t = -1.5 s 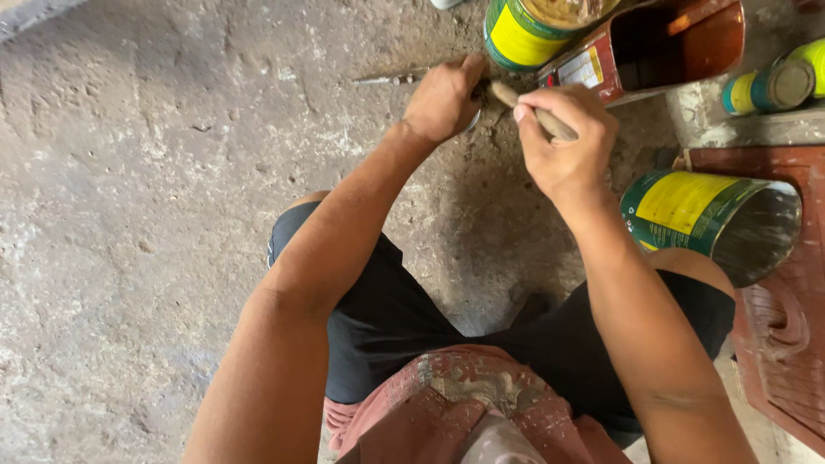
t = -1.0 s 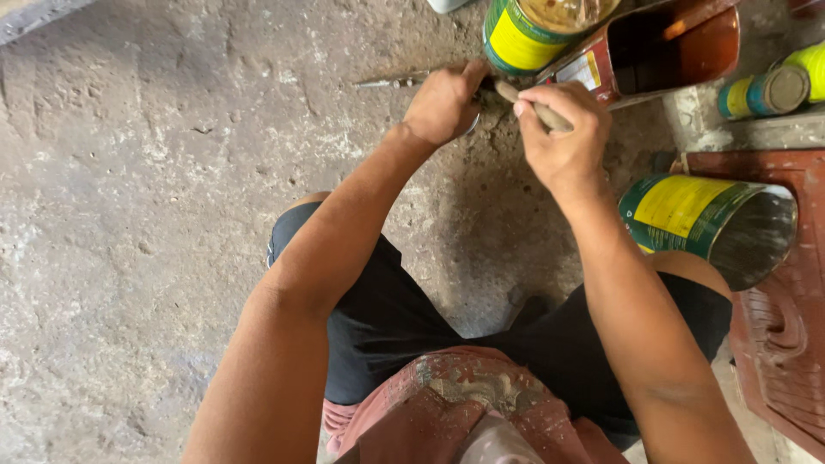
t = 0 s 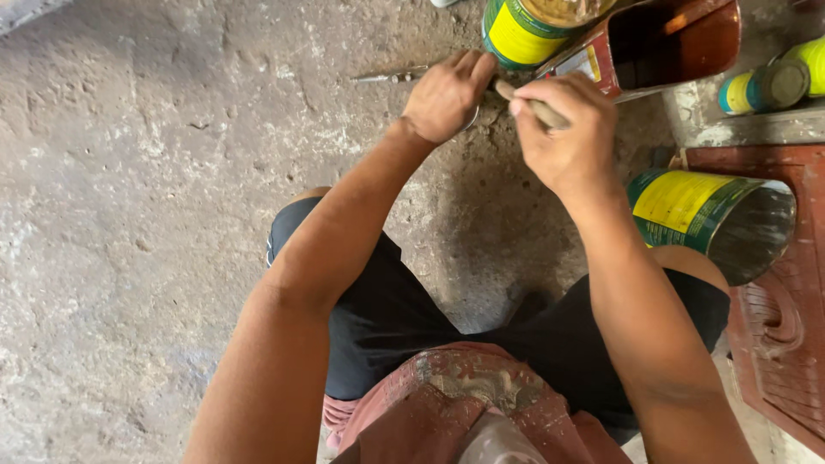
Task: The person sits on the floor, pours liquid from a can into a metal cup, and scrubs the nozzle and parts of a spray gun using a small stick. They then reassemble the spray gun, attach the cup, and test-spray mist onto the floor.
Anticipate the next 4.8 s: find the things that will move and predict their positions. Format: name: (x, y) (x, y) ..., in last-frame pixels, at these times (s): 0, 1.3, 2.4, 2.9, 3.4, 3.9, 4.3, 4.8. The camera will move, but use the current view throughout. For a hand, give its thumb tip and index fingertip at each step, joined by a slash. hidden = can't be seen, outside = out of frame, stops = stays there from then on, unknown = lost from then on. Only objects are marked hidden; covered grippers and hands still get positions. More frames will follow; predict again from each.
wooden-handled brush: (528, 103) (471, 116) (512, 107) (509, 108) (514, 102) (512, 105) (517, 102) (520, 99)
left hand: (481, 82)/(486, 67) (462, 94)/(454, 61) (469, 97)/(458, 72) (457, 96)/(459, 70) (468, 88)/(462, 89) stops
right hand: (521, 101)/(527, 92) (455, 106)/(459, 102) (503, 106)/(508, 98) (506, 108)/(511, 102) (506, 99)/(511, 92) (505, 105)/(510, 94) (505, 106)/(510, 98) (509, 101)/(515, 93)

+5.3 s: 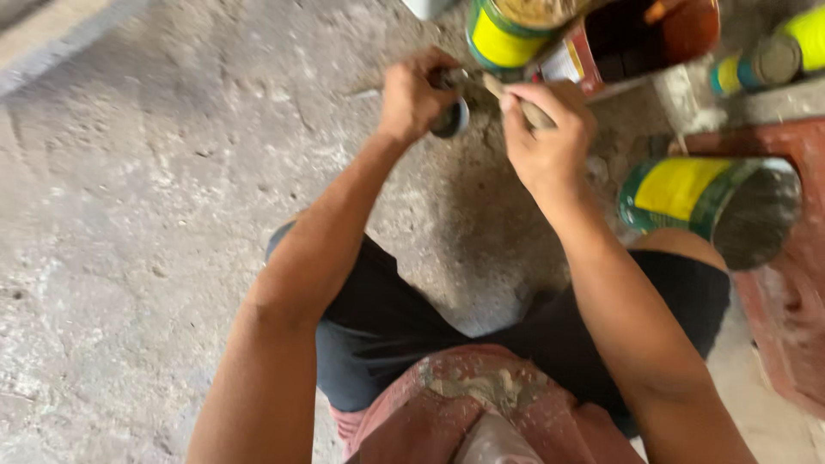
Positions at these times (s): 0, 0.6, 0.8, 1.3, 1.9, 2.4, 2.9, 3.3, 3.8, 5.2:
wooden-handled brush: (514, 101) (504, 114) (503, 105) (500, 106) (497, 111) (496, 113) (499, 112) (503, 110) (502, 104) (496, 113)
small metal nozzle cap: (442, 79) (443, 82) (447, 85) (438, 87) (439, 95) (446, 92) (448, 91) (449, 93) (455, 93) (452, 87)
left hand: (457, 93)/(451, 68) (466, 95)/(444, 87) (462, 95)/(448, 83) (448, 94)/(438, 84) (448, 97)/(445, 83) (456, 104)/(451, 86) (455, 101)/(451, 80) stops
right hand: (502, 101)/(506, 94) (498, 105)/(502, 98) (494, 107)/(497, 97) (491, 106)/(498, 98) (481, 105)/(488, 101) (496, 107)/(503, 101) (493, 105)/(499, 101) (495, 104)/(500, 98) (494, 103)/(496, 98) (496, 105)/(499, 105)

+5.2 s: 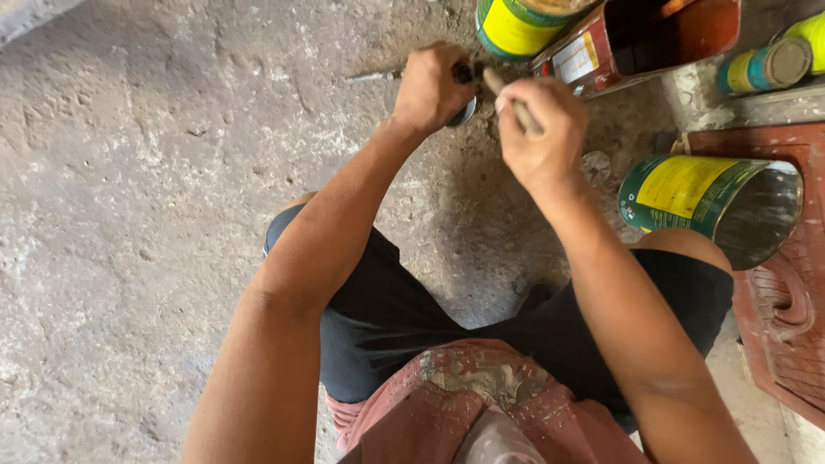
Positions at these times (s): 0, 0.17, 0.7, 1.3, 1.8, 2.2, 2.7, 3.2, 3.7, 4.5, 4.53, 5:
wooden-handled brush: (511, 101) (527, 92) (536, 90) (511, 102) (509, 104) (520, 93) (537, 87) (532, 93) (519, 96) (498, 110) (496, 114) (516, 93)
small metal nozzle cap: (462, 72) (460, 72) (466, 75) (452, 50) (454, 74) (468, 82) (470, 75) (467, 73) (468, 74) (476, 78) (474, 80) (473, 73)
left hand: (467, 83)/(465, 65) (469, 84)/(466, 62) (469, 81)/(470, 66) (457, 66)/(454, 34) (453, 77)/(458, 56) (469, 82)/(474, 71) (475, 79)/(472, 64) (468, 76)/(464, 57) (466, 73)/(463, 53) (476, 76)/(468, 56) (474, 75)/(467, 56) (473, 68)/(471, 57)
right hand: (510, 93)/(514, 93) (511, 92)/(516, 89) (517, 91)/(519, 90) (490, 94)/(495, 90) (491, 95)/(496, 93) (519, 86)/(520, 89) (533, 86)/(534, 83) (521, 89)/(524, 87) (509, 90)/(512, 87) (493, 105)/(497, 99) (494, 104)/(498, 97) (501, 99)/(506, 93)

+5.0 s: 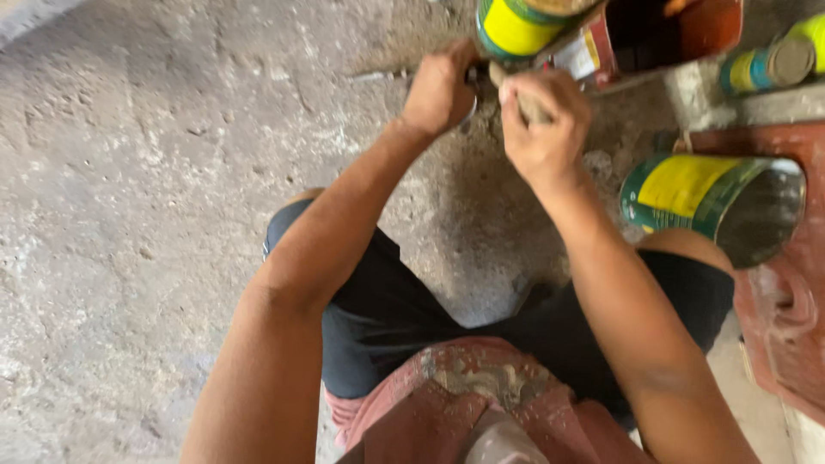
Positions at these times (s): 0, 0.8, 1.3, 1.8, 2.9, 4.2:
wooden-handled brush: (516, 94) (522, 103) (537, 89) (543, 78) hidden (568, 147)
spray gun with metal cup: (468, 107) (468, 107) (468, 107) (468, 107) (468, 107) (611, 88)
small metal nozzle cap: (473, 73) (471, 68) (469, 64) (471, 62) (517, 95) (570, 92)
left hand: (473, 69)/(471, 58) (469, 71)/(474, 54) (476, 69)/(471, 50) (484, 79)/(482, 52) (521, 100)/(524, 99) (459, 115)/(484, 55)
right hand: (501, 101)/(506, 95) (511, 99)/(514, 95) (524, 85)/(529, 82) (541, 76)/(549, 75) (512, 110)/(524, 78) (557, 105)/(574, 74)

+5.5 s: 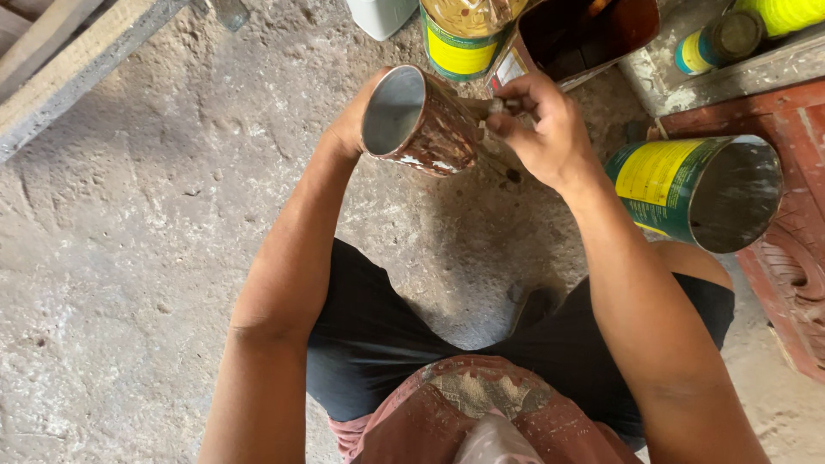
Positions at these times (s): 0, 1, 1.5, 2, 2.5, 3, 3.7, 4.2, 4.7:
wooden-handled brush: (492, 161) (492, 161) (492, 161) (467, 147) (475, 88) outside stops
spray gun with metal cup: (425, 121) (435, 122) (433, 126) (404, 98) (342, 48) (357, 73) (416, 109) (448, 112) (463, 100)
small metal nozzle cap: (504, 106) (506, 102) (500, 109) (461, 75) (461, 64) (461, 52) (490, 105) (494, 108) (496, 76)
left hand: (429, 139)/(445, 94) (429, 131)/(426, 74) (429, 154)/(436, 70) (407, 107)/(412, 86) (385, 44)/(382, 43) (387, 84)/(405, 58) (421, 139)/(435, 98) (431, 149)/(445, 100) (445, 144)/(447, 84)
right hand: (487, 120)/(503, 94) (505, 123)/(507, 92) (501, 123)/(506, 101) (460, 151)/(469, 136) (575, 8)/outside outside (501, 100)/(497, 81) (502, 95)/(495, 96) (514, 87)/(513, 74)

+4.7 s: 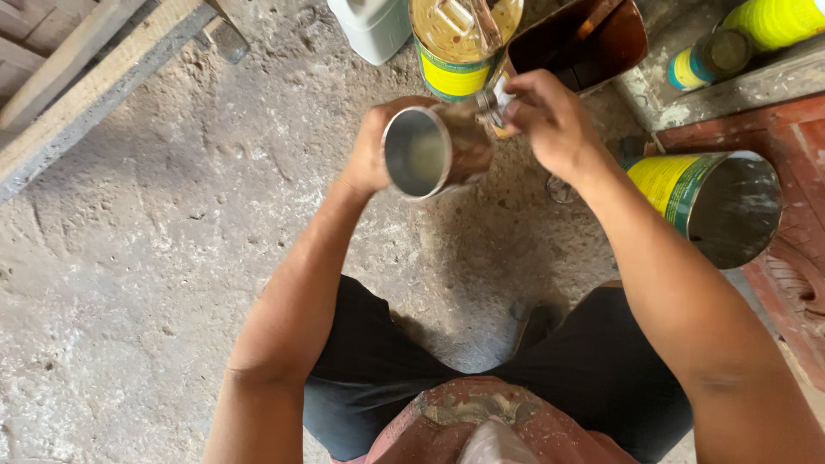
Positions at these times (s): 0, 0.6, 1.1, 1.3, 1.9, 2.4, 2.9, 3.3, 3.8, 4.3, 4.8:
spray gun with metal cup: (436, 148) (493, 109) (510, 103) (514, 103) (527, 95) (483, 68) (454, 43) (479, 25) (463, 30) (454, 34) (470, 28)
small metal nozzle cap: (487, 102) (466, 86) (461, 104) (462, 103) (469, 102) (427, 88) (410, 77) (415, 55) (410, 62) (401, 68) (413, 64)
left hand: (438, 168)/(439, 110) (467, 138)/(451, 112) (487, 140)/(493, 135) (489, 142)/(494, 121) (498, 150)/(500, 124) (484, 113)/(462, 117) (453, 84)/(447, 82) (414, 65)/(455, 80) (399, 67)/(446, 82) (394, 43)/(409, 80) (400, 48)/(417, 79)
right hand: (506, 111)/(505, 98) (457, 157)/(534, 55) (479, 142)/(541, 56) (483, 145)/(548, 59) (499, 135)/(564, 49) (514, 162)/(532, 44) (471, 134)/(473, 116) (470, 126)/(471, 93) (466, 128)/(468, 108) (458, 133)/(459, 98) (471, 130)/(472, 101)

